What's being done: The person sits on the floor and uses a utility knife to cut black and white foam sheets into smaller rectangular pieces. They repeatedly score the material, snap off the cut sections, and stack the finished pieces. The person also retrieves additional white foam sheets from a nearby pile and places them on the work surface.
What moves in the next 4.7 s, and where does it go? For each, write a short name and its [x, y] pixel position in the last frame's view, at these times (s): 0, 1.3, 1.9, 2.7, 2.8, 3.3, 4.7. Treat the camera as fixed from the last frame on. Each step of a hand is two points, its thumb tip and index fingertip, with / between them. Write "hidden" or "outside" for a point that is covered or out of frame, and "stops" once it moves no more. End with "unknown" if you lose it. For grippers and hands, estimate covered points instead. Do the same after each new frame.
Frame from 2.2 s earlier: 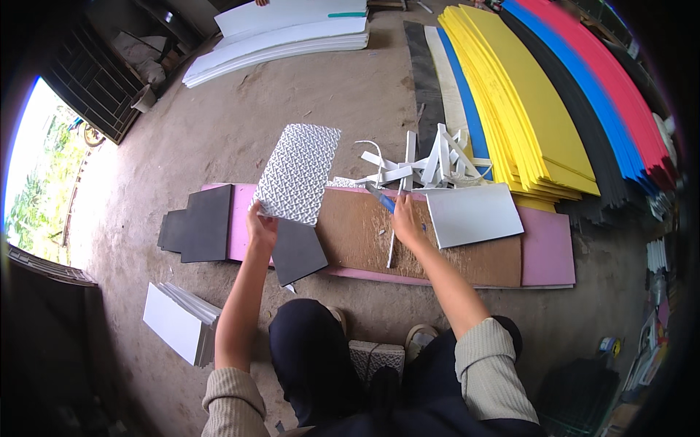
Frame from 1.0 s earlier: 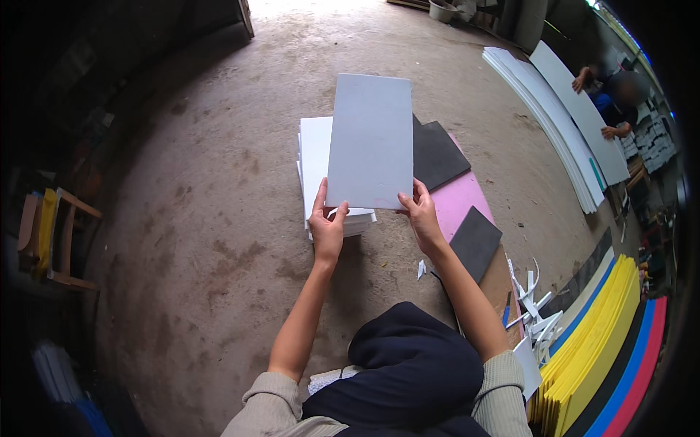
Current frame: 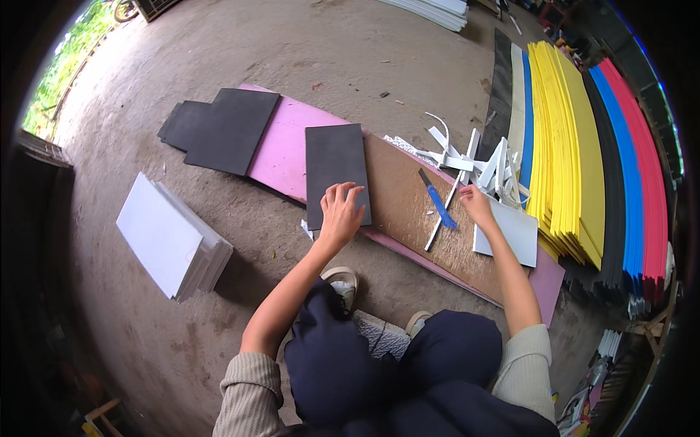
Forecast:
white foam sheet: [510, 234] [523, 226] [469, 195] [465, 210] stops
black rectangular foam template: [336, 173] [336, 166] [336, 166] [341, 157] [359, 144] [422, 200] [424, 197]
blue utility knife: [436, 200] [521, 254] [486, 215] [453, 207] [474, 213] [478, 237] [496, 262]
left hand: [358, 206]/[358, 187] [478, 203]/[474, 186] [381, 170]/[380, 157] [312, 165]/[299, 158] [323, 155]/[314, 143] [402, 180]/[406, 166] [371, 215]/[377, 176]
right hand: [460, 196]/[461, 188] [510, 263]/[512, 264] [478, 231]/[481, 226] [444, 218]/[450, 213] [460, 224]/[466, 220] [476, 248]/[483, 243] [464, 227]/[468, 216]

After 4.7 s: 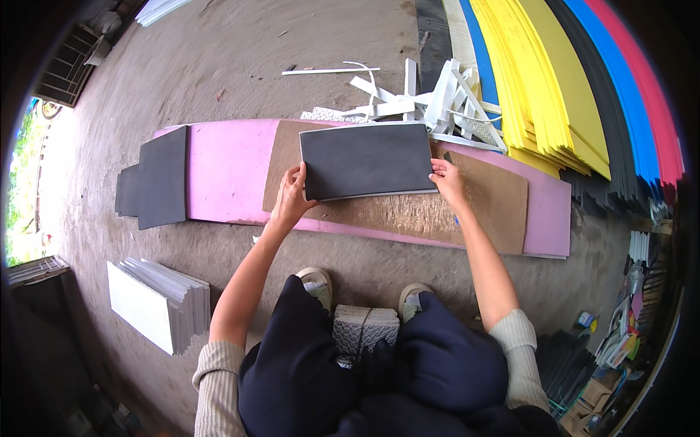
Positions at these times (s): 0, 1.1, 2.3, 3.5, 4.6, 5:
black rectangular foam template: [366, 162] [415, 165] [412, 163] [396, 171] [410, 170] [409, 169]
blue utility knife: [450, 166] [450, 166] [450, 166] [450, 166] [476, 198] [479, 185]
left hand: [317, 203]/[304, 162] [345, 187]/[353, 148] [347, 182]/[349, 149] [333, 179]/[329, 161] [430, 215]/[449, 171] unknown
right hand: [430, 175]/[431, 160] [462, 199]/[466, 189] [456, 196]/[461, 186] [446, 195]/[454, 184] [477, 210]/[484, 199] [477, 188]/[474, 197]

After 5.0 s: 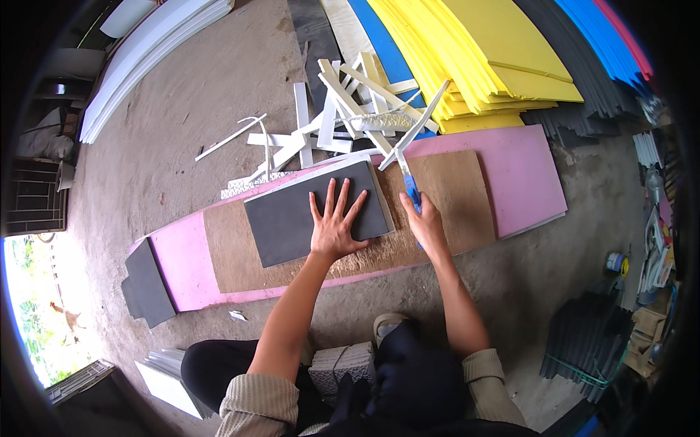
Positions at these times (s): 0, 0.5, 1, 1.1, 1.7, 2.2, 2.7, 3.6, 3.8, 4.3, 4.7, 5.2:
blue utility knife: [411, 190] [390, 199] [375, 179] [375, 173] [395, 245] [390, 212] [374, 167] [399, 253] [395, 249] [378, 173] [374, 169] [398, 248]
right hand: [407, 197]/[412, 205] [391, 207]/[399, 200] [376, 186]/[384, 184] [374, 181]/[382, 179] [398, 254]/[402, 248] [390, 215]/[402, 210] [372, 172]/[381, 172] [397, 257]/[402, 252] [395, 255]/[402, 249] [376, 177]/[384, 176] [370, 177]/[380, 177] [396, 253]/[403, 249]

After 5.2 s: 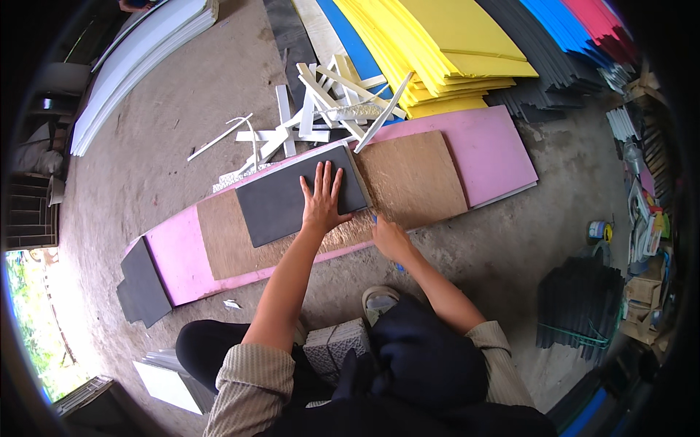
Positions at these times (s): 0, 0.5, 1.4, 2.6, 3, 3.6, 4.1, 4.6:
white foam sheet: [294, 163] [294, 163] [311, 179] [258, 230] [254, 241] stops
black rectangular foam template: [302, 197] [300, 196] [217, 213] [206, 225] stops
blue utility knife: [376, 222] [393, 207] [388, 173] [365, 213] [349, 218] [329, 213] [329, 220] [328, 214]
left hand: [353, 218]/[341, 168] [357, 218]/[340, 169] [271, 208]/[269, 193] [296, 210]/[294, 199] [310, 201]/[304, 188] [310, 205]/[309, 193] [310, 205]/[310, 192] [313, 212]/[312, 199]
right hand: [375, 227]/[382, 224] [386, 209]/[393, 210] [366, 175]/[380, 162] [356, 212]/[367, 196] [347, 226]/[356, 215] [328, 225]/[338, 220] [329, 229]/[340, 226] [325, 218]/[336, 224]

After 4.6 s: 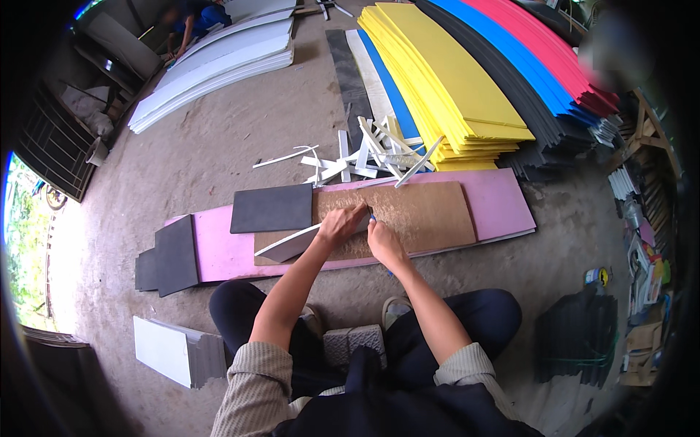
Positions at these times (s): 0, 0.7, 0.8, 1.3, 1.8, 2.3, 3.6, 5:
white foam sheet: [303, 240] [305, 239] [303, 240] [305, 242] [308, 241] [305, 243] [303, 116] [369, 166]
blue utility knife: [373, 220] [374, 213] [372, 217] [376, 225] [376, 227] [375, 244] [436, 173] [412, 170]
left hand: [362, 216]/[363, 207] [362, 214]/[362, 208] [358, 213]/[359, 207] [361, 217]/[361, 212] [358, 218]/[356, 215] [357, 226]/[358, 217] [254, 124]/[245, 119] [303, 221]/[310, 228]
right hand: [371, 221]/[376, 231] [372, 214]/[376, 229] [372, 216]/[377, 232] [372, 219]/[377, 240] [374, 225]/[378, 246] [368, 236]/[368, 249] [432, 153]/[427, 171] [399, 174]/[408, 168]

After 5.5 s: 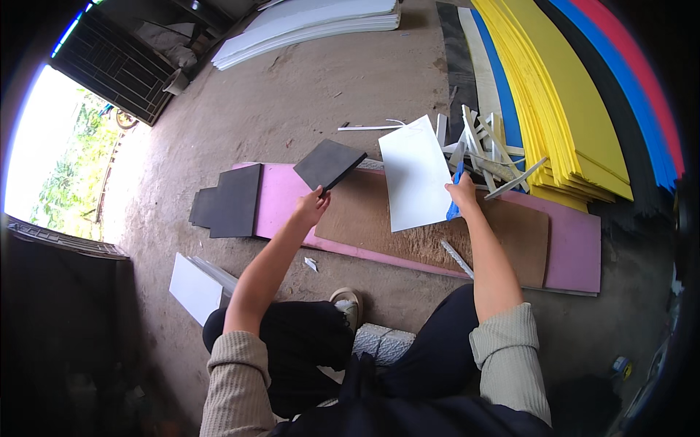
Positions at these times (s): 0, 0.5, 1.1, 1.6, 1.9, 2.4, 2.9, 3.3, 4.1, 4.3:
white foam sheet: [417, 175] [376, 192] [346, 202] [344, 191] [399, 202] stops
black rectangular foam template: [329, 165] [311, 174] [380, 192] [383, 203] [379, 200] [378, 200] [380, 199] [380, 199] [378, 196] [385, 193]
blue utility knife: [456, 188] [410, 195] [410, 200] [416, 207] [408, 201] [401, 201] [404, 201] [407, 201] [447, 203] [456, 209]
left hand: [319, 186]/[317, 190] [293, 224]/[283, 205] [341, 220]/[337, 203] [349, 235]/[347, 215] [349, 235]/[348, 212] [364, 255]/[345, 213] [363, 255]/[346, 217] [363, 254]/[347, 217] [396, 243]/[381, 205] [392, 228]/[384, 194]
right hand: [447, 186]/[454, 181] [399, 190]/[404, 189] [397, 202]/[405, 199] [404, 211]/[411, 210] [400, 208]/[407, 204] [399, 208]/[401, 203] [399, 210]/[406, 207] [399, 210]/[408, 206] [439, 202]/[442, 203] [449, 202]/[454, 212]

